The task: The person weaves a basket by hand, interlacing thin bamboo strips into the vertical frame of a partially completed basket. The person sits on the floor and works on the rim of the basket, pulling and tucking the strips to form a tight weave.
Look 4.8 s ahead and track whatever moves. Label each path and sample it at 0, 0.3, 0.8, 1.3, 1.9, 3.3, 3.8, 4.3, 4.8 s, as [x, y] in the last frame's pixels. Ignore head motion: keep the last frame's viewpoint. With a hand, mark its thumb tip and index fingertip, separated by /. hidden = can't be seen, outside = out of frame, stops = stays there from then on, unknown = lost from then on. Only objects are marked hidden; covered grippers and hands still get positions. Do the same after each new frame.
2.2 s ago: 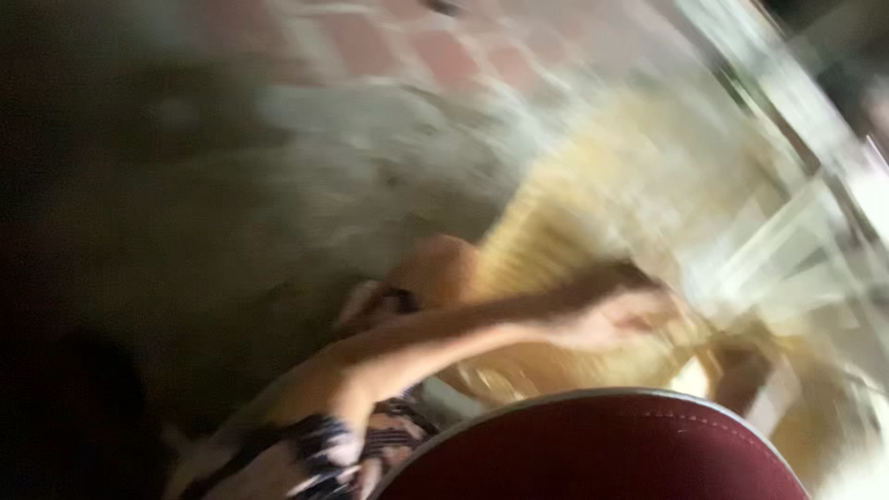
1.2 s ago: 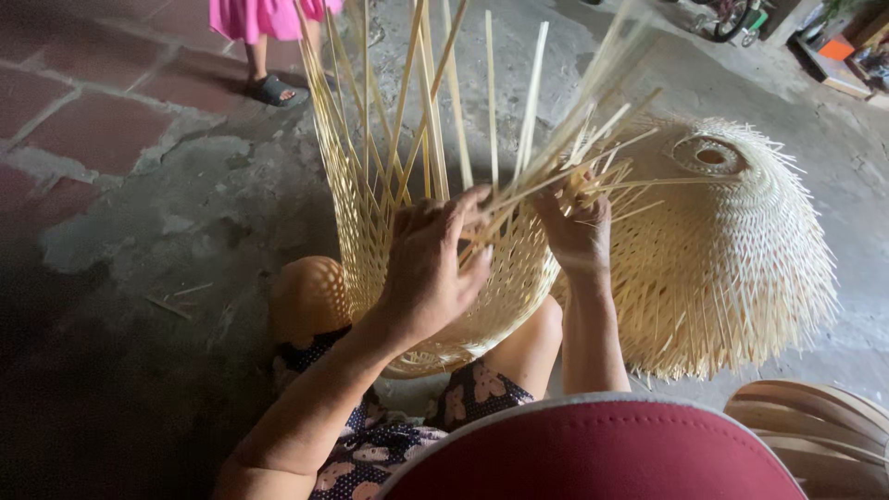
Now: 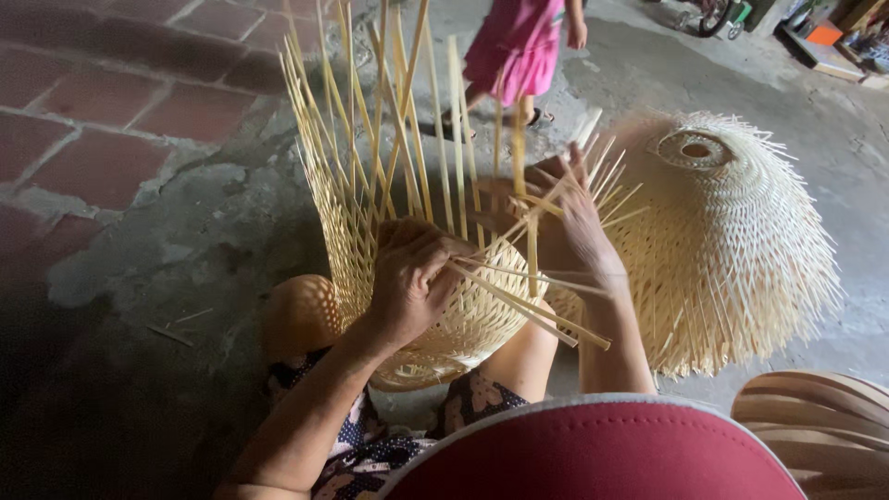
left hand: [471, 262]/[470, 261] [476, 272]/[473, 267] [477, 263]/[465, 247] [472, 271]/[463, 263] [470, 264]/[453, 255] [442, 267]/[435, 241] [437, 272]/[434, 248] [426, 264]/[432, 257] [448, 268]/[433, 247]
right hand: [498, 218]/[501, 200] [512, 219]/[499, 204] [510, 247]/[520, 229] [483, 233]/[492, 201] [495, 245]/[509, 237] [484, 228]/[484, 207] [476, 215]/[475, 200] [483, 227]/[475, 195] [496, 218]/[493, 175]

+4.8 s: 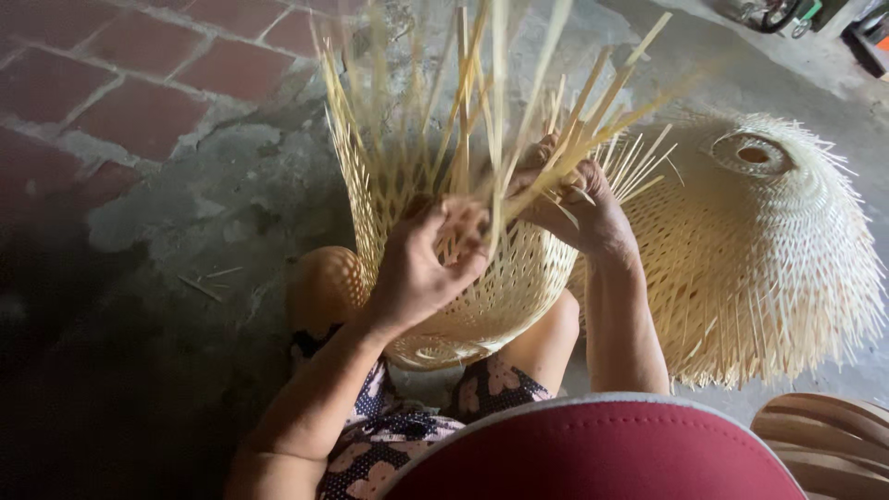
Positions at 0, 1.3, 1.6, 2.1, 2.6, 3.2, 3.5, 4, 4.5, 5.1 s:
left hand: [486, 247]/[474, 223] [484, 253]/[481, 244] [470, 243]/[478, 237] [478, 247]/[482, 241] [484, 247]/[474, 238] [449, 196]/[430, 165] [447, 214]/[437, 215] [487, 230]/[470, 174] [495, 235]/[474, 208] [509, 255]/[504, 242]
right hand: [540, 200]/[542, 156] [569, 172]/[530, 167] [518, 199]/[524, 163] [553, 187]/[547, 174] [544, 197]/[540, 172] [529, 188]/[537, 180] [556, 199]/[563, 182] [548, 197]/[553, 173] [541, 196]/[552, 184] [540, 205]/[543, 173]

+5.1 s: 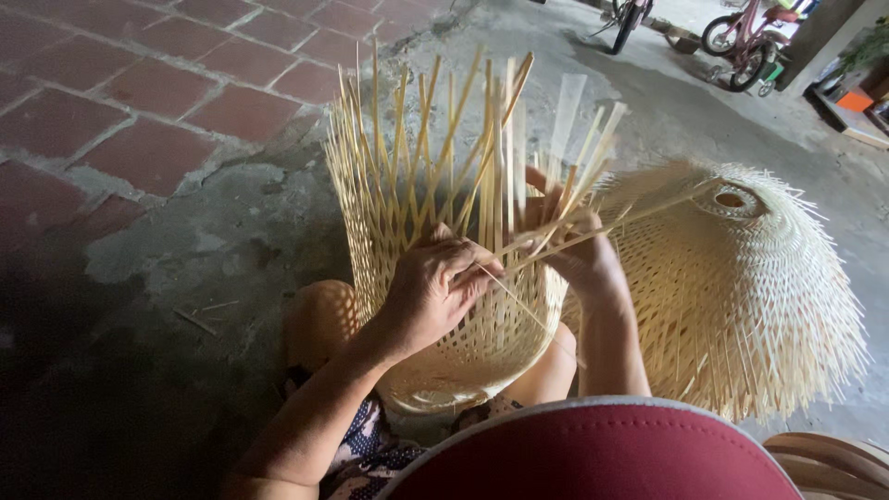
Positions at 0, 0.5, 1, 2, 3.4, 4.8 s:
left hand: [497, 281]/[492, 269] [496, 279]/[488, 267] [486, 273]/[483, 256] [493, 277]/[484, 269] [467, 244]/[450, 217] [489, 283]/[482, 256]
right hand: [525, 235]/[527, 206] [511, 265]/[521, 221] [515, 252]/[537, 234] [497, 243]/[522, 229] [536, 223]/[537, 216] [547, 241]/[531, 220]

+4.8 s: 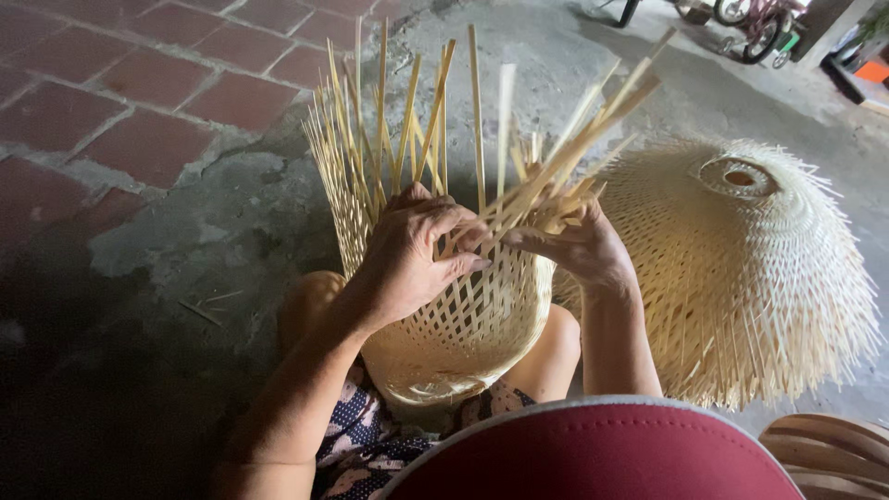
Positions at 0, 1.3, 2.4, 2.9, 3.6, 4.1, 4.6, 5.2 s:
left hand: [484, 266]/[476, 239] [489, 239]/[492, 235] [475, 218]/[460, 210] [465, 220]/[459, 207] [448, 224]/[445, 217] [410, 195]/[392, 163] [478, 231]/[468, 207] [492, 250]/[484, 221]
right hand: [543, 222]/[527, 200] [506, 210]/[504, 181] [513, 205]/[506, 196] [481, 204]/[483, 203] [468, 203]/[471, 184] [479, 199]/[475, 190] [545, 211]/[546, 187] [516, 235]/[523, 186]

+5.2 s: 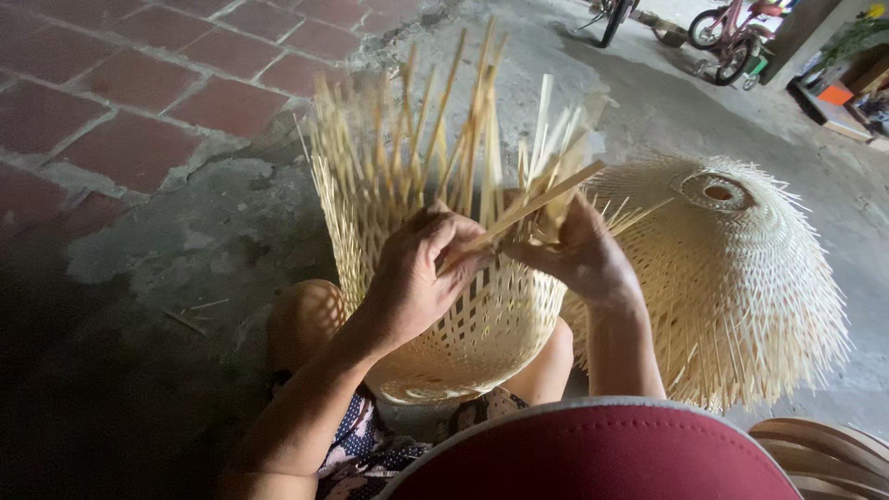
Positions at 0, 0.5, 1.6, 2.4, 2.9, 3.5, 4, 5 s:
partially woven bamboo basket: [451, 281] [442, 283] [445, 284] [442, 282] [428, 274] [439, 263] [442, 262] [436, 267]
left hand: [484, 263]/[477, 235] [484, 257]/[469, 235] [480, 253]/[464, 253] [424, 212]/[410, 182] [441, 242]/[434, 229] [475, 256]/[458, 256] [478, 265]/[459, 229] [480, 262]/[459, 233]
right hand: [507, 249]/[514, 202] [519, 241]/[527, 227] [495, 219]/[505, 180] [495, 220]/[497, 213] [568, 216]/[577, 221] [513, 219]/[513, 227] [511, 228]/[517, 196] [538, 222]/[539, 196]

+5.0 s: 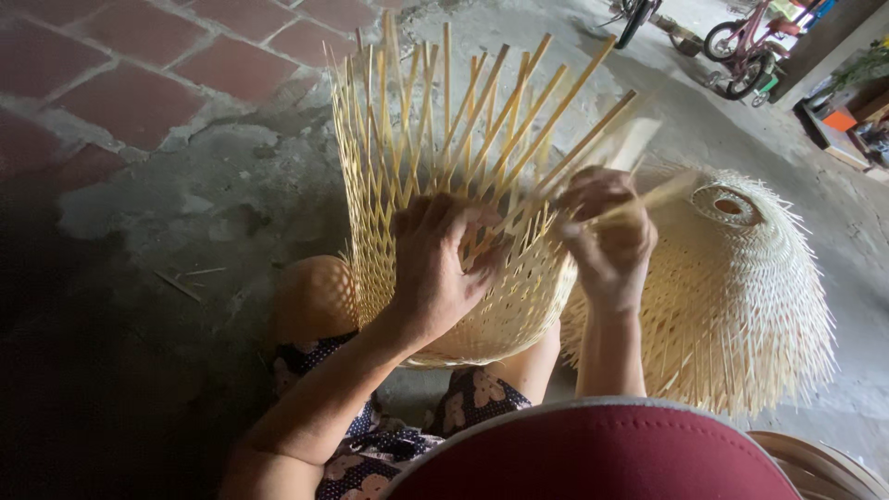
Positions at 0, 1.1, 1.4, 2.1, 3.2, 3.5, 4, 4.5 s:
left hand: [507, 249]/[492, 218] [468, 195]/[459, 154] [477, 206]/[464, 190] [511, 243]/[494, 236] [511, 253]/[510, 225] [513, 254]/[511, 238] [512, 242]/[508, 226] [510, 241]/[498, 229]
right hand: [574, 215]/[578, 187] [533, 202]/[533, 194] [537, 205]/[541, 212] [558, 238]/[566, 234] [551, 231]/[555, 231] [538, 228]/[551, 196] [554, 216]/[561, 214] [546, 217]/[561, 215]

